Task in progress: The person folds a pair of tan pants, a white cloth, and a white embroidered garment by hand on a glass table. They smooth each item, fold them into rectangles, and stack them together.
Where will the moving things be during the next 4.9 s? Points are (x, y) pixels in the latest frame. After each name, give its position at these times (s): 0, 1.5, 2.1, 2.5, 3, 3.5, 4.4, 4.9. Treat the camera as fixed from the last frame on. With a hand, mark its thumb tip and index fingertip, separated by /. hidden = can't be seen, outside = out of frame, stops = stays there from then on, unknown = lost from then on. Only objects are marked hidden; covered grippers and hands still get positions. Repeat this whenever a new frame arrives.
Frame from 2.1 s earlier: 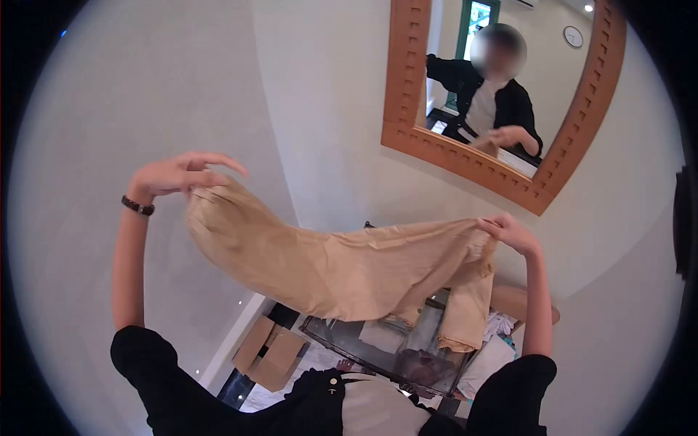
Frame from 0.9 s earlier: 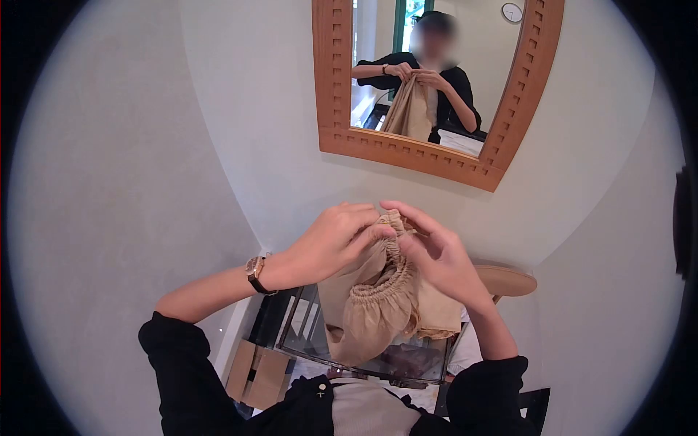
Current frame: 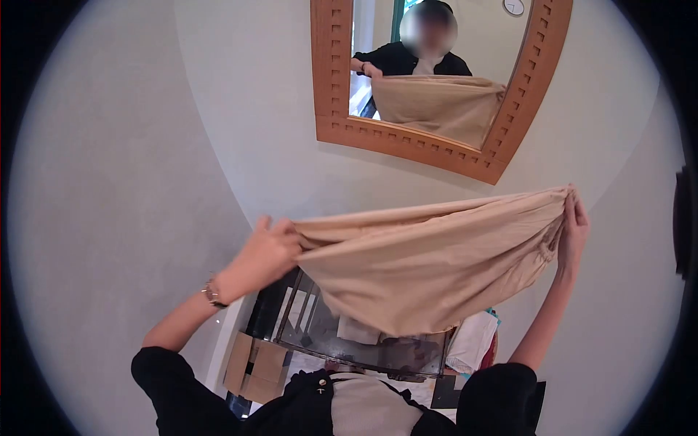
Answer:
tan pants: (420, 262) (377, 311) (372, 314) stops
left hand: (295, 266)/(297, 255) (308, 315)/(312, 298) (293, 321)/(289, 316) (286, 324)/(285, 323) (283, 337)/(278, 328) (283, 339)/(284, 334) (338, 346)/(342, 334) (363, 358)/(370, 352)
right hand: (568, 197)/(565, 186) (458, 287)/(456, 289) (459, 289)/(457, 288) (459, 288)/(456, 289) (458, 288)/(457, 288) (458, 288)/(456, 288) (456, 296)/(461, 297) (455, 304)/(462, 302)

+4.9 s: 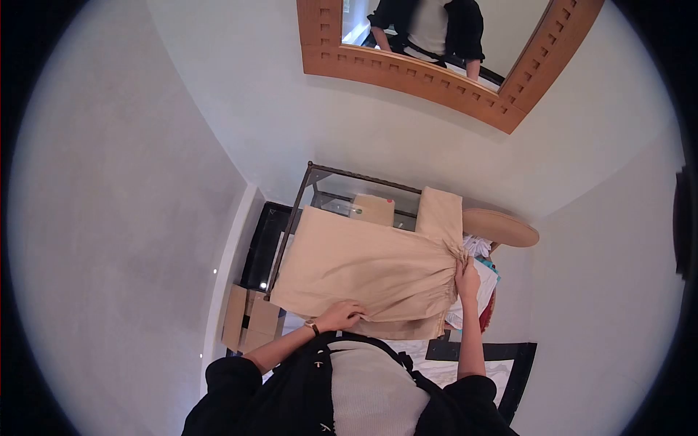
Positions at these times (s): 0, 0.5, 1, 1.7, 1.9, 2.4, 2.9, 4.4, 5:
tan pants: (365, 272) (372, 275) (372, 277) (366, 258) (376, 231) (370, 236) (384, 221) (365, 286) (358, 234)
left hand: (359, 318)/(366, 311) (307, 241)/(300, 222) (310, 228)/(311, 219) (293, 217)/(301, 193) (310, 207)/(311, 170) (406, 256)/(390, 207) (397, 260)/(392, 205) (311, 269)/(314, 247) (300, 202)/(298, 192)
right hand: (458, 261)/(466, 259) (458, 267)/(462, 263) (457, 269)/(463, 262) (457, 261)/(466, 237) (458, 231)/(482, 204) (397, 240)/(424, 196) (398, 250)/(417, 211) (409, 287)/(416, 256) (427, 243)/(428, 219)

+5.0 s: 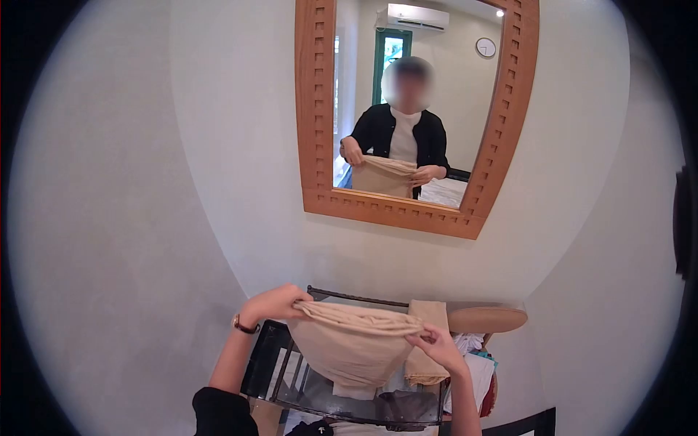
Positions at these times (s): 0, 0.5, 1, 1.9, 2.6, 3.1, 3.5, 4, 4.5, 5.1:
tan pants: (353, 340) (368, 298) (357, 366) (357, 369) (361, 353) (366, 352) (364, 352) (359, 351) (350, 367) (423, 341)
left hand: (309, 318)/(307, 311) (310, 289)/(317, 283) (323, 406)/(326, 401) (344, 381)/(353, 368) (318, 343)/(329, 356) (333, 343)/(328, 344) (325, 343)/(321, 347) (348, 375)/(350, 384) (346, 376)/(350, 377) (409, 346)/(410, 343)
right hand: (409, 342)/(408, 324) (423, 313)/(422, 295) (394, 417)/(387, 408) (392, 412)/(376, 389) (396, 357)/(400, 363) (402, 356)/(408, 359) (399, 354)/(406, 355) (378, 350)/(384, 337) (366, 375)/(374, 373) (440, 339)/(440, 335)

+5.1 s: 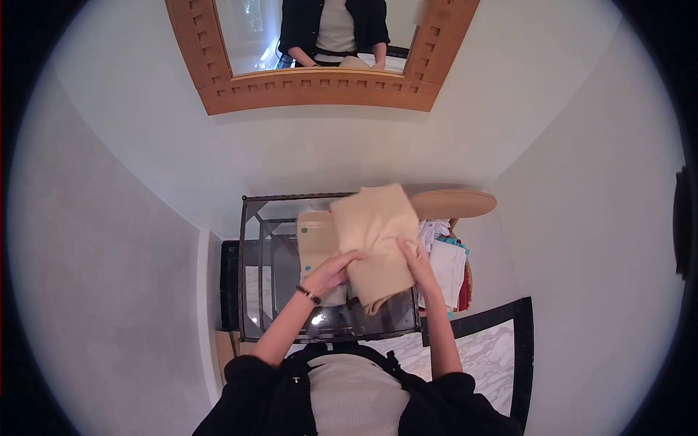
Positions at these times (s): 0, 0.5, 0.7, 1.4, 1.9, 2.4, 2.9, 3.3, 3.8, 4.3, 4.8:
tan pants: (377, 245) (393, 237) stops
white pants with elastic waistband: (447, 272) (447, 272) (447, 272) (443, 276) (477, 272) (421, 265) (309, 289) (311, 284) (314, 293) (309, 293) (299, 296)
left hand: (362, 253)/(364, 246) (381, 271)/(383, 257) (380, 277)/(383, 260) (328, 308)/(327, 296) (336, 304)/(338, 295) (407, 320)/(394, 258) (286, 299)/(292, 265) (289, 282)/(286, 264) (282, 284)/(268, 255) (282, 292)/(278, 278) (217, 294)/(219, 288)
right hand: (399, 241)/(399, 233) (408, 239)/(423, 230) (428, 247)/(428, 249) (424, 298)/(432, 291) (501, 263)/(505, 260) (461, 248)/(460, 225) (314, 303)/(310, 257) (308, 297)/(312, 264) (344, 271)/(335, 263) (376, 263)/(359, 258) (367, 251)/(363, 251)

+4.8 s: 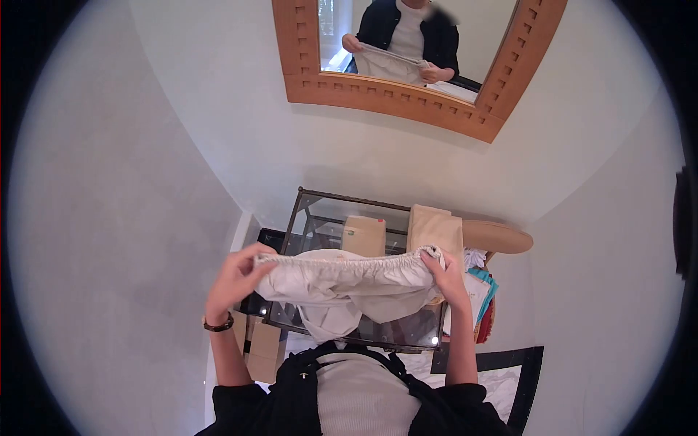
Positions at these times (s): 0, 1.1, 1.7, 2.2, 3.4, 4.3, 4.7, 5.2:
white pants with elastic waistband: (347, 286) (254, 318) (246, 221) (112, 126) (111, 299) (129, 359) (121, 306) (101, 229)
left hand: (272, 263)/(276, 259) (129, 282)/(129, 272) (87, 182)/(84, 174) unknown
right hand: (423, 255)/(417, 255) (346, 221)/(343, 212) (262, 67)/(266, 77) unknown

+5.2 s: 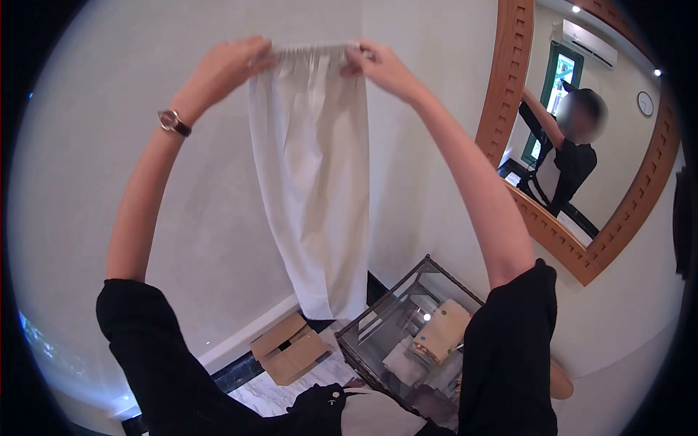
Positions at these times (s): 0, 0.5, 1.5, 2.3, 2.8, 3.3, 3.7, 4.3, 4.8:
white pants with elastic waistband: (314, 180) (441, 172) (510, 349) (489, 378) (481, 362) (480, 363) (474, 364) (460, 357) (457, 361)
left hand: (269, 62)/(262, 52) (524, 66)/(505, 37) (545, 336)/(543, 328) (406, 279)/(406, 277) (411, 276)/(408, 272) (384, 275)/(386, 272) (370, 264)/(372, 261) (375, 234)/(373, 234) (366, 252)/(372, 252)
right hand: (346, 49)/(340, 52) (543, 65)/(528, 47) (646, 329)/(647, 336) unknown

